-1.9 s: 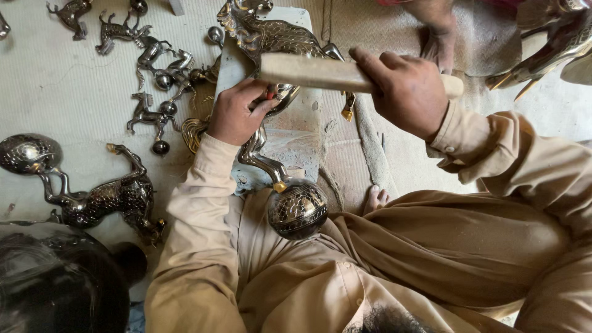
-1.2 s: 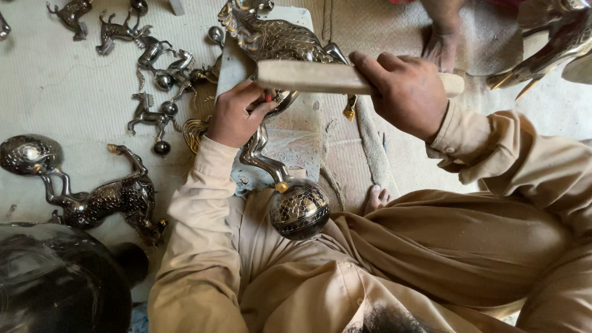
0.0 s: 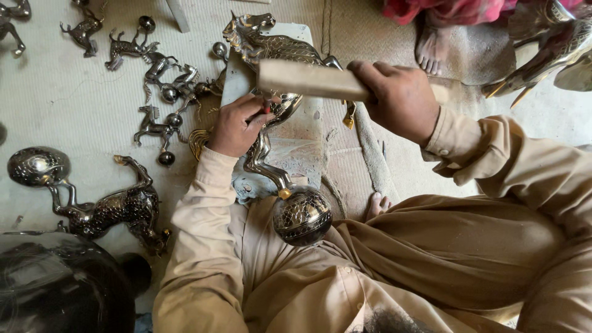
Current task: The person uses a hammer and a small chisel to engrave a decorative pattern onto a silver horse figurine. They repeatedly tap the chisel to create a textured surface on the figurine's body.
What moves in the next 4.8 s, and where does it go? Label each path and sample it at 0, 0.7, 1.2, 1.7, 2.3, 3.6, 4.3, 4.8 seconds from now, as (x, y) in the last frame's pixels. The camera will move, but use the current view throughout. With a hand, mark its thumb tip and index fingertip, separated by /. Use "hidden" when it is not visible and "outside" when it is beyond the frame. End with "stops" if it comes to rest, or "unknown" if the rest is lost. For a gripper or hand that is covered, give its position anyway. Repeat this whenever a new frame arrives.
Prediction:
wooden mallet stick: (352, 84) (351, 82) (345, 79) (344, 84) (338, 76) (355, 69) (367, 63) (359, 59)
left hand: (272, 117)/(275, 100) (271, 115)/(272, 99) (275, 114)/(272, 99) (278, 112)/(272, 91) (278, 116)/(265, 86) (279, 119)/(272, 97) (278, 123)/(271, 99) (278, 122)/(269, 102)
right hand: (360, 85)/(354, 68) (354, 89)/(352, 67) (354, 93)/(350, 69) (358, 99)/(351, 74) (361, 99)/(345, 59) (357, 75)/(332, 44) (352, 71)/(332, 47) (350, 65)/(319, 46)

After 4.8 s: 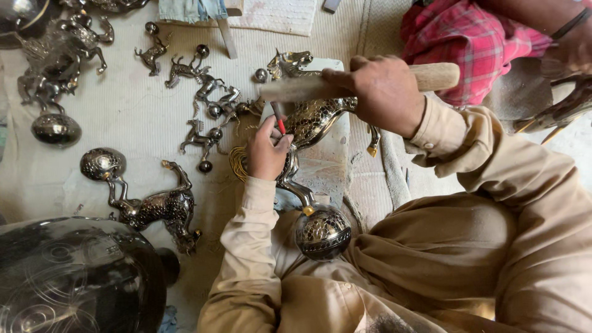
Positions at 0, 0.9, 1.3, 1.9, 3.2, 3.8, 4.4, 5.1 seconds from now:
wooden mallet stick: (359, 84) (352, 86) (358, 84) (351, 83) (354, 93) (356, 99) (369, 96) (347, 103)
small chisel with red band: (280, 123) (279, 129) (279, 129) (281, 130) (281, 137) (281, 138) (280, 137) (282, 143)
left hand: (290, 138)/(283, 120) (291, 140)/(283, 125) (291, 140)/(282, 124) (293, 141)/(285, 128) (292, 148)/(286, 133) stops
right hand: (352, 89)/(323, 73) (347, 86)/(314, 78) (350, 85)/(319, 77) (348, 84)/(313, 71) (346, 98)/(320, 84) (355, 105)/(323, 91) (369, 101)/(334, 83) (360, 111)/(332, 87)

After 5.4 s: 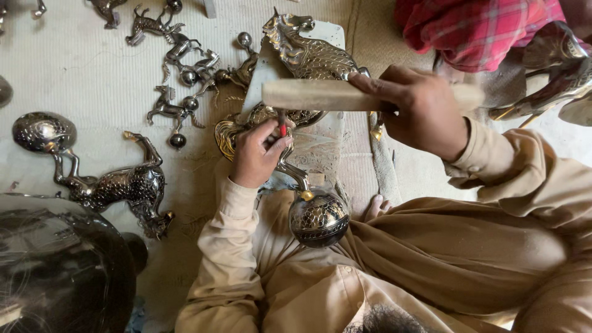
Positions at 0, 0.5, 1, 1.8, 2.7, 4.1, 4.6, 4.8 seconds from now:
small chisel with red band: (283, 130) (280, 129) (281, 131) (281, 132) (282, 136) (271, 148) (270, 152) (267, 154)
left hand: (292, 138)/(290, 123) (290, 140)/(287, 123) (288, 142)/(288, 123) (289, 144)/(288, 128) (292, 147)/(286, 132) (289, 159)/(281, 151) (288, 157)/(278, 154) (285, 157)/(275, 157)
right hand: (377, 109)/(351, 80) (376, 96)/(349, 77) (378, 105)/(349, 72) (379, 107)/(351, 74) (377, 105)/(344, 75) (368, 93)/(322, 76) (345, 109)/(311, 88) (341, 114)/(304, 86)

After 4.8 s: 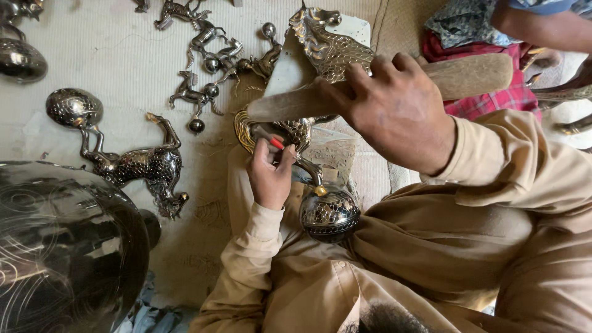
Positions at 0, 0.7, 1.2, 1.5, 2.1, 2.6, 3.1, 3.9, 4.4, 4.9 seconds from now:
wooden mallet stick: (379, 92) (385, 48) (387, 106) (261, 270) (156, 256) (361, 153) (357, 148) (421, 117) (398, 109) (397, 109)
small chisel with red band: (276, 142) (283, 163) (267, 148) (264, 155) (262, 149) (269, 155) (279, 158) (255, 122) (227, 135) (260, 154)
large silver horse figurine on a ball: (313, 118) (325, 96) (338, 117) (340, 124) (351, 120) (346, 119) (346, 119) (350, 125) (333, 122) (334, 128)
left hand: (292, 147)/(283, 146) (299, 167)/(291, 162) (281, 157)/(277, 149) (274, 159)/(271, 152) (274, 156)/(272, 151) (279, 160)/(277, 155) (289, 160)/(284, 152) (266, 130)/(263, 120) (243, 137)/(236, 127) (273, 160)/(264, 147)
right hand: (350, 104)/(316, 75) (380, 81)/(401, 57) (385, 133)/(404, 111) (343, 285)/(316, 241) (293, 264)/(252, 230) (393, 186)/(375, 142) (383, 176)/(368, 125) (403, 132)/(406, 112) (384, 132)/(387, 108) (391, 140)/(389, 118)

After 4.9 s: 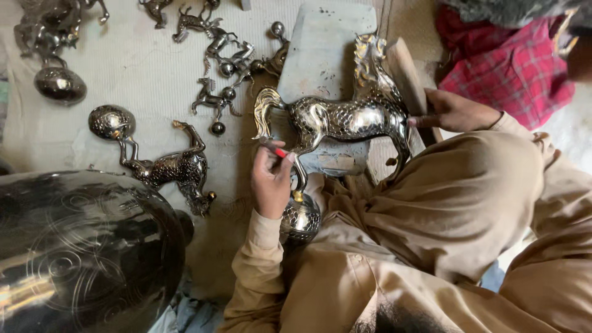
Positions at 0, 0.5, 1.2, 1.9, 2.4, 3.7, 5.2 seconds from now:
wooden mallet stick: (414, 93) (397, 74) (369, 96) (383, 94) (385, 96) (367, 91) (377, 94)
small chisel with red band: (279, 152) (284, 151) (291, 152) (291, 154) (295, 158) (295, 162) (300, 166)
left hand: (292, 156)/(283, 145) (297, 156)/(285, 143) (300, 158)/(292, 143) (303, 159)/(294, 146) (307, 160)/(299, 153) (308, 164)/(299, 156) (312, 168)/(303, 162)
right hand: (410, 125)/(408, 103) (420, 99)/(394, 66) (387, 105)/(339, 85) (385, 98)/(340, 80) (391, 104)/(344, 84) (385, 105)/(341, 80) (386, 107)/(341, 86)

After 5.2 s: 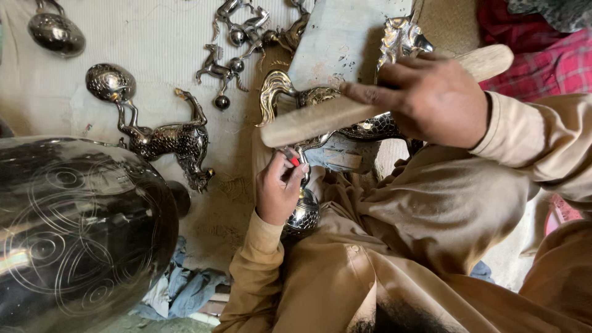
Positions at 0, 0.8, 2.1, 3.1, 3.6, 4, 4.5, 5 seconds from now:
wooden mallet stick: (387, 97) (384, 101) (390, 104) (380, 108) (463, 58) (449, 107) (448, 84) (434, 95)
small chisel with red band: (293, 161) (294, 163) (300, 165) (296, 164) (304, 184) (301, 156) (267, 87) (256, 54)
large silver horse figurine on a ball: (356, 125) (356, 125) (356, 125) (356, 125) (356, 125) (370, 113) (365, 71) (360, 81)
left hand: (306, 164)/(297, 157) (305, 166)/(297, 158) (305, 172)/(303, 160) (305, 171)/(303, 162) (310, 187)/(304, 184) (310, 158)/(309, 166) (275, 94)/(279, 96) (262, 59)/(262, 56)
right hand: (394, 112)/(348, 84) (392, 112)/(346, 86) (398, 119)/(349, 95) (390, 111)/(344, 95) (454, 96)/(454, 69) (435, 139)/(433, 126) (424, 112)/(437, 84) (420, 130)/(431, 107)

